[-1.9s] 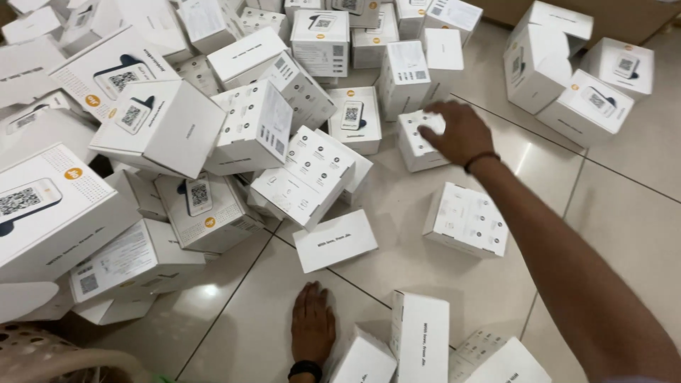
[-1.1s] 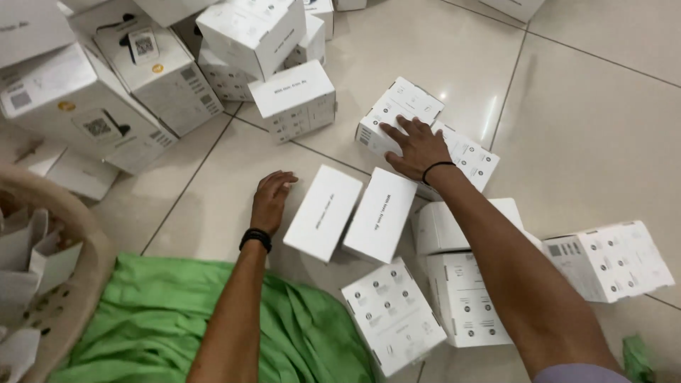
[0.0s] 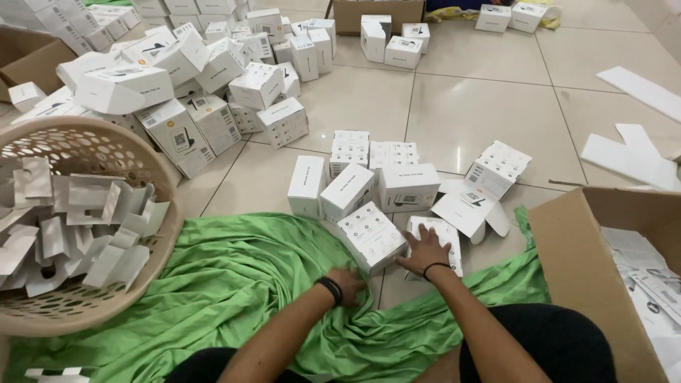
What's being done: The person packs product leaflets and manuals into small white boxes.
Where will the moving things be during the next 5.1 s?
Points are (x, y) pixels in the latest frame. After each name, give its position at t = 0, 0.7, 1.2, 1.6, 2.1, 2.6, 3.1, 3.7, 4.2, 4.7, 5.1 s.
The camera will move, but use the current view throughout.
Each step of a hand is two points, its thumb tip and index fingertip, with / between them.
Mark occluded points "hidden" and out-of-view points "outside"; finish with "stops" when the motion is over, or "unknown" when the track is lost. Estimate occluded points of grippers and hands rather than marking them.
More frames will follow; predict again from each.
white product box: (350, 151) (350, 151) (350, 151) (350, 151) (299, 128) stops
white product box: (394, 156) (394, 156) (394, 156) (394, 156) (329, 152) (327, 161) stops
white product box: (347, 191) (347, 191) (347, 191) (347, 191) (274, 152) (276, 146) stops
white product box: (371, 237) (366, 240) (301, 225) (247, 205) (206, 204) stops
white product box: (434, 247) (417, 270) (366, 232) (302, 210) (254, 198) (258, 193) stops
white product box: (409, 187) (409, 187) (409, 187) (408, 190) (309, 186) (302, 191) stops
white product box with hinged lid: (482, 189) (482, 189) (482, 189) (482, 189) (482, 189) (488, 189) (439, 203) (423, 221) stops
bunch of white leaflets and manuals: hidden hidden hidden hidden hidden hidden hidden hidden (660, 307) outside outside
left hand: (357, 304)/(363, 283) (391, 260)/(387, 239) (323, 237)/(315, 215) (333, 237)/(326, 208) (273, 219)/(269, 201) (392, 240)/(393, 234) (431, 280)/(429, 256) (530, 285)/(520, 274) (672, 313)/(675, 308) outside outside
right hand: (395, 262)/(406, 231) (411, 292)/(433, 252) (348, 248)/(370, 216) (430, 176)/(451, 172) (351, 169)/(356, 165) (481, 233)/(478, 214) (497, 126)/(483, 117) (633, 217)/(642, 192) (673, 315)/outside outside outside

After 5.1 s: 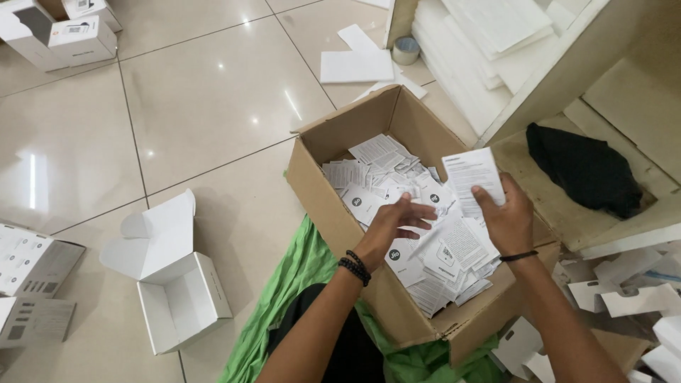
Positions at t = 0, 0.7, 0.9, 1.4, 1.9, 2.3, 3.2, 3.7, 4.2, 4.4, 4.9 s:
bunch of white leaflets and manuals: (473, 181) (380, 193) (387, 194) (382, 201) (288, 232) (222, 256) (144, 299) (179, 296) (188, 308) (169, 328) (169, 328)
left hand: (404, 194)/(422, 202) (367, 192)/(372, 185) (376, 191)/(385, 197) (370, 203)/(367, 192) (279, 226)/(273, 216) (204, 261)/(208, 253) (154, 309)/(100, 301) (168, 301)/(184, 302) (172, 338)/(143, 317) outside/(47, 372) outside
right hand: (469, 192)/(473, 186) (415, 241)/(414, 233) (445, 200)/(441, 195) (422, 199)/(419, 193) (322, 223)/(314, 215) (253, 248)/(250, 241) (197, 278)/(198, 279) (189, 285)/(197, 268) (193, 297)/(182, 269) (71, 364)/(54, 340) outside

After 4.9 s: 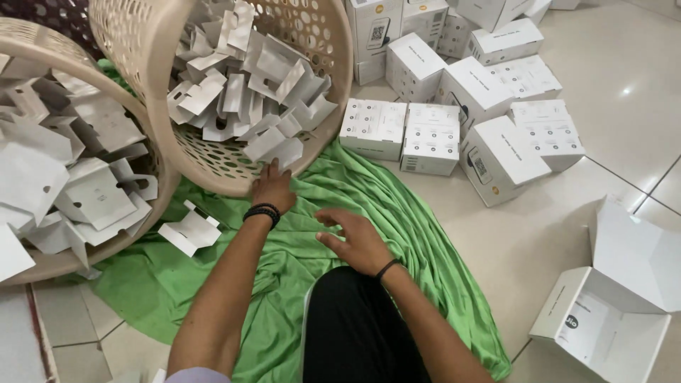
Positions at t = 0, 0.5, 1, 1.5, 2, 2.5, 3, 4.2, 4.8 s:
white product box with hinged lid: (615, 298) (615, 298) (615, 298) (615, 298) (615, 298) (615, 298) (615, 298) (632, 278) (584, 275)
folded white cardboard insert: (273, 148) (479, 218) (635, 320) (613, 312) (613, 312) (613, 312) (613, 312) hidden hidden
white cardboard insert with round hole: hidden hidden hidden hidden outside outside (436, 324) (598, 306) (563, 307)
left hand: (290, 196)/(291, 174) (450, 193)/(457, 175) (615, 270)/(604, 265) (428, 214)/(427, 201) outside/(168, 367) outside (332, 297)/(364, 201) (568, 304)/(592, 257) (567, 261)/(559, 210)
right hand: (319, 236)/(318, 216) (492, 227)/(481, 205) (644, 319)/(655, 297) (517, 251)/(519, 235) outside/(174, 380) outside (428, 268)/(389, 239) (632, 313)/(663, 293) (600, 329)/(648, 301)

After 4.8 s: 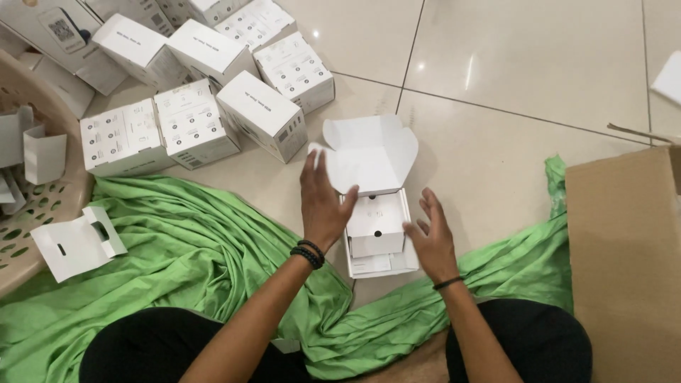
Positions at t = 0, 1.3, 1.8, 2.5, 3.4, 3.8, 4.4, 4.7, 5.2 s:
white product box with hinged lid: (372, 198) (389, 243) (390, 250) (386, 213) (387, 220) (383, 227) (381, 220) (396, 208) (403, 217)
left hand: (359, 191)/(329, 152) (390, 251)/(386, 225) (355, 210)/(345, 197) (350, 211)/(348, 204) (331, 194)/(338, 181) (373, 249)/(372, 223) (363, 224)/(348, 195) (348, 202)/(354, 165) (363, 201)/(366, 175)
right hand: (405, 233)/(426, 190) (413, 229)/(420, 212) (420, 231)/(429, 212) (429, 235)/(445, 186) (454, 235)/(454, 191) (406, 263)/(403, 231) (394, 234)/(410, 204) (449, 227)/(452, 186) (444, 220)/(450, 196)

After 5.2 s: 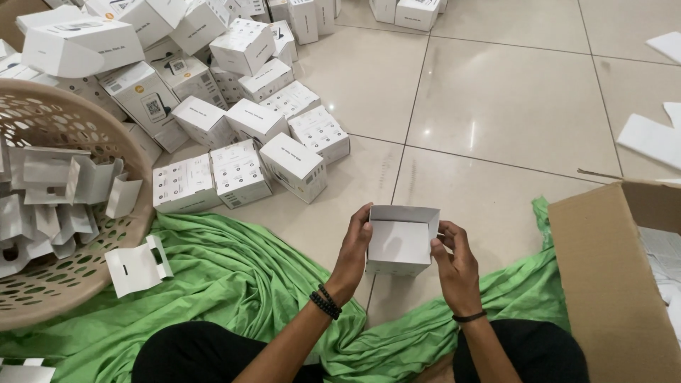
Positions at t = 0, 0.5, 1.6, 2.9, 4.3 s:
white product box: (293, 167) (293, 167) (287, 157) (402, 244) (399, 233)
white product box with hinged lid: (402, 240) (404, 242) outside stops
left hand: (368, 222)/(371, 206) (374, 233)/(372, 208) (329, 180)/(313, 148) (374, 250)/(366, 222) (374, 258)/(370, 259)
right hand: (435, 240)/(441, 223) (435, 251)/(447, 212) (381, 243)/(393, 204) (423, 257)/(432, 216) (383, 288)/(382, 238)

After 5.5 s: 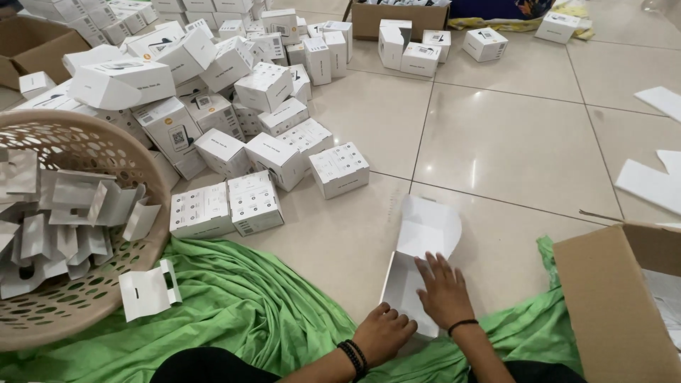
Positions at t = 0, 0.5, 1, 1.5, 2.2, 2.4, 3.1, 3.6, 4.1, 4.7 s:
bunch of white leaflets and manuals: hidden hidden hidden hidden outside outside outside outside (580, 287) (436, 277)
left hand: (399, 336)/(405, 328) (329, 239)/(321, 224) (246, 241)/(227, 227) (565, 333)/(571, 300) outside outside outside (670, 342)/(673, 348) (573, 291)/(568, 285) (400, 252)/(388, 251)
right hand: (422, 288)/(420, 255) (382, 277)/(379, 258) (365, 295)/(360, 282) (615, 289)/(614, 273) outside outside outside outside (621, 307)/(617, 284) (440, 278)/(455, 265)

